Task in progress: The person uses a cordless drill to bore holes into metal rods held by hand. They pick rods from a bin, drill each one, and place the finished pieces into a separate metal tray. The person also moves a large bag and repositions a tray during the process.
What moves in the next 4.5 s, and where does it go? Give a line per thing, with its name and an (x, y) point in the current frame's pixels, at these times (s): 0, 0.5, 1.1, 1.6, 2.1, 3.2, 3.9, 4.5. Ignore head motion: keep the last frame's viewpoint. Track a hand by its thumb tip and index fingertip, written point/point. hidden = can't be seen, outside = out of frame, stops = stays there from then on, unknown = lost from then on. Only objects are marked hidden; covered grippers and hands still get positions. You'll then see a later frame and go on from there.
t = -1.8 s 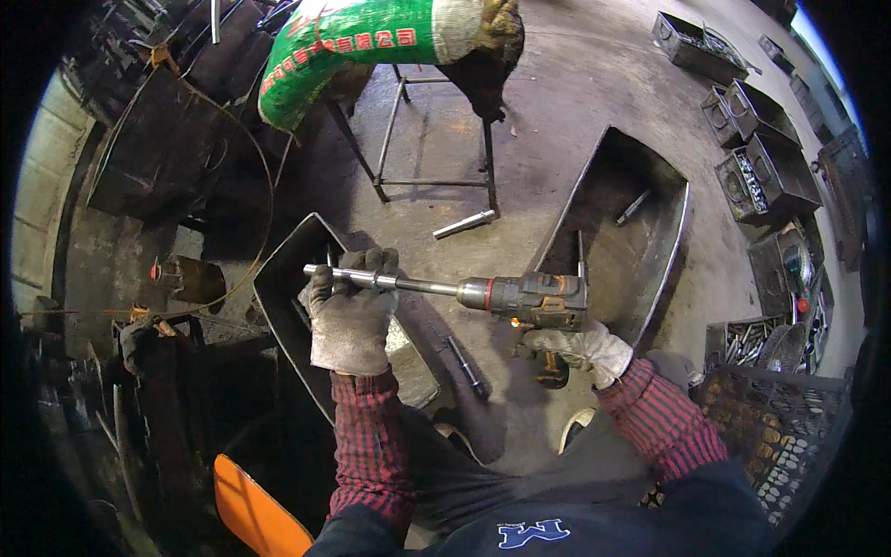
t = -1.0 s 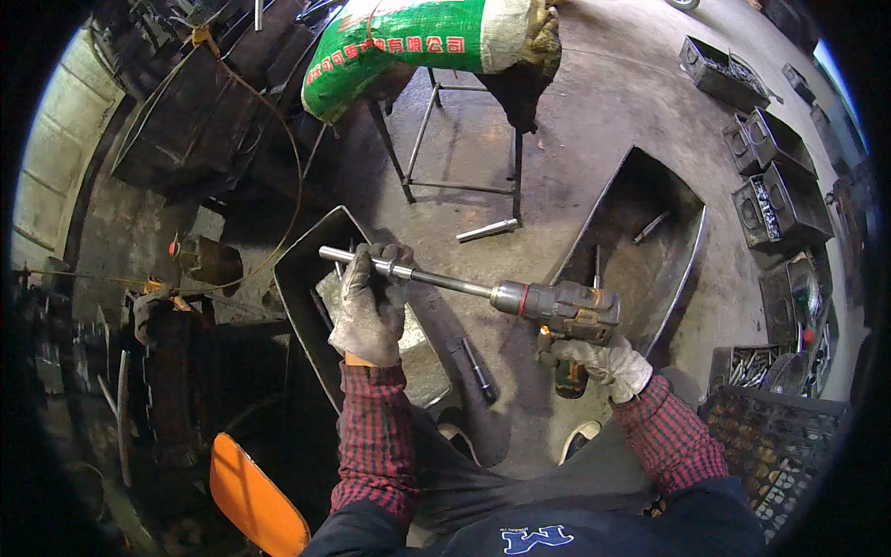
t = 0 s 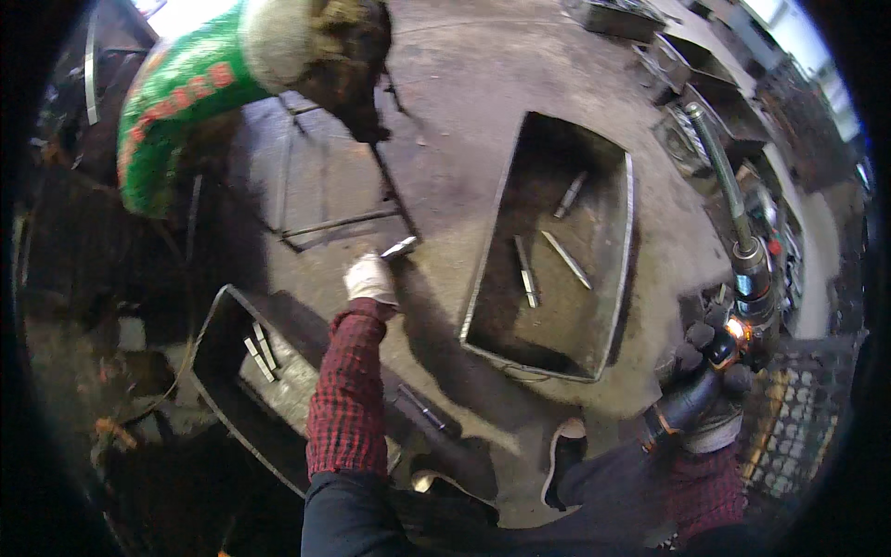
cordless drill with long bit: (749, 299) (711, 274) (699, 315) (628, 313) (607, 331) (532, 358) (482, 383) (468, 360)
stepped steel rod: (393, 252) (460, 247) (582, 251) stops
stepped steel rod: (255, 396) (255, 396) (255, 396) (255, 396) (253, 387) (232, 413) (268, 400) (268, 396)
stepped steel rod: (266, 347) (266, 347) (266, 347) (276, 382) (279, 430) stops
stepped steel rod: (259, 359) (259, 359) (259, 359) (276, 382) (276, 436) stops
left hand: (378, 262)/(377, 261) (461, 276)/(446, 267) (265, 343)/(245, 354) (312, 386)/(301, 381) (272, 388)/(259, 389) (251, 372)/(254, 370) (264, 372)/(266, 368) (268, 368)/(269, 362)
right hand: (745, 371)/(715, 313) (695, 342)/(667, 284) (675, 373)/(657, 324) (592, 390)/(590, 337) (609, 393)/(582, 352) (536, 411)/(514, 356) (497, 437)/(470, 386) (476, 407)/(462, 382)

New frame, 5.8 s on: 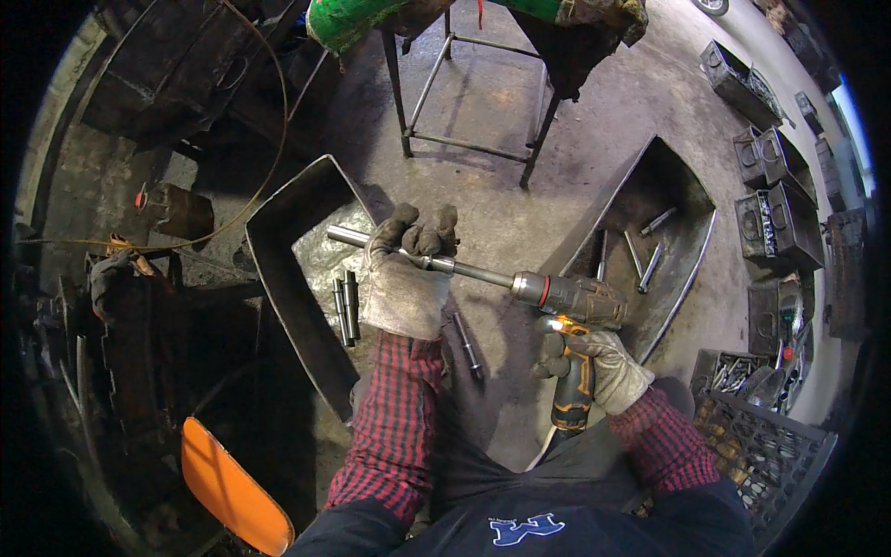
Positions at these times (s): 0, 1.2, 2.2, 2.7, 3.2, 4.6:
cordless drill with long bit: (578, 299) (574, 297) (588, 305) (589, 301) (593, 301) (681, 308)
stepped steel rod: (390, 248) (412, 246) (436, 242) (430, 239) (424, 234) (416, 212)
left hand: (400, 217)/(406, 222) (425, 211)/(433, 218) (435, 216)/(444, 217) (428, 212)/(440, 214) (421, 210)/(429, 213) (496, 231)/(492, 221)
right hand: (569, 340)/(551, 315) (561, 334)/(548, 309) (571, 343)/(566, 322) (575, 340)/(571, 306) (577, 341)/(575, 307) (666, 357)/(650, 309)

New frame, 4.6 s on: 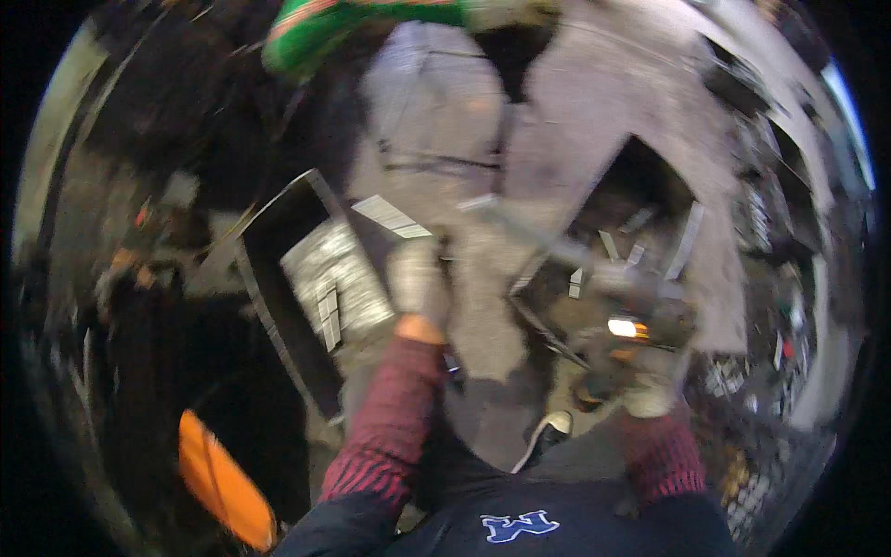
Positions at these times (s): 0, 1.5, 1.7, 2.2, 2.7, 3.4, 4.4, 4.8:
cordless drill with long bit: (640, 304) (588, 275) (591, 285) (713, 309) (747, 314) (741, 294) (695, 306) (642, 357)
stepped steel rod: (397, 223) (651, 211) stops
stepped steel rod: (334, 313) (207, 247) (387, 156) (555, 150) (555, 150) (555, 150) (535, 172) (424, 221)
left hand: (449, 235)/(449, 226) (181, 271)/(214, 242) (444, 211)/(443, 201) (442, 222)/(439, 224) (555, 243)/(532, 227) (535, 179)/(534, 161) (493, 94)/(492, 78) (418, 180)/(435, 182)
right hand: (624, 355)/(608, 306) (582, 345)/(552, 275) (580, 356)/(558, 286) (692, 366)/(676, 300) (735, 360)/(715, 297) (735, 309)/(718, 282) (694, 312)/(650, 291) (597, 389)/(602, 352)

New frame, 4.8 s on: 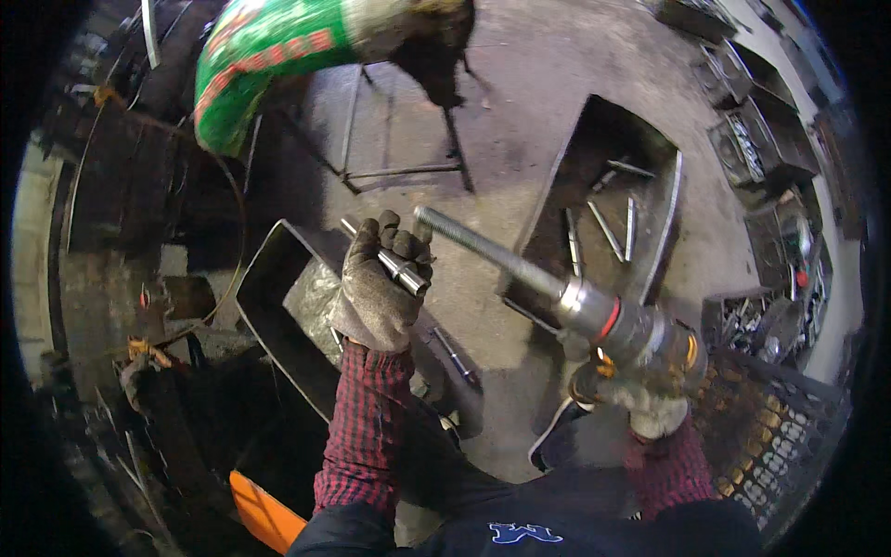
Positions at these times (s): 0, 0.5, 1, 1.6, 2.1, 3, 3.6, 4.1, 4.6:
cordless drill with long bit: (640, 341) (530, 360) (519, 357) (499, 333) (503, 324) (500, 318) (499, 317) (491, 321) (484, 352)
stepped steel rod: (390, 260) (337, 300) (299, 315) (293, 338) (307, 314) (318, 311) (328, 310) (328, 311) (341, 296)
left hand: (373, 222)/(390, 220) (316, 284)/(323, 281) (287, 292)/(294, 291) (279, 312)/(284, 310) (300, 286)/(306, 287) (315, 284)/(326, 287) (321, 284)/(336, 282) (317, 284)/(325, 295) (329, 272)/(340, 270)
right hand: (598, 382)/(600, 340) (519, 424)/(518, 357) (506, 423)/(507, 365) (501, 383)/(491, 354) (498, 371)/(485, 342) (497, 364)/(476, 345) (497, 364)/(475, 344) (483, 365)/(469, 352) (490, 389)/(476, 333)

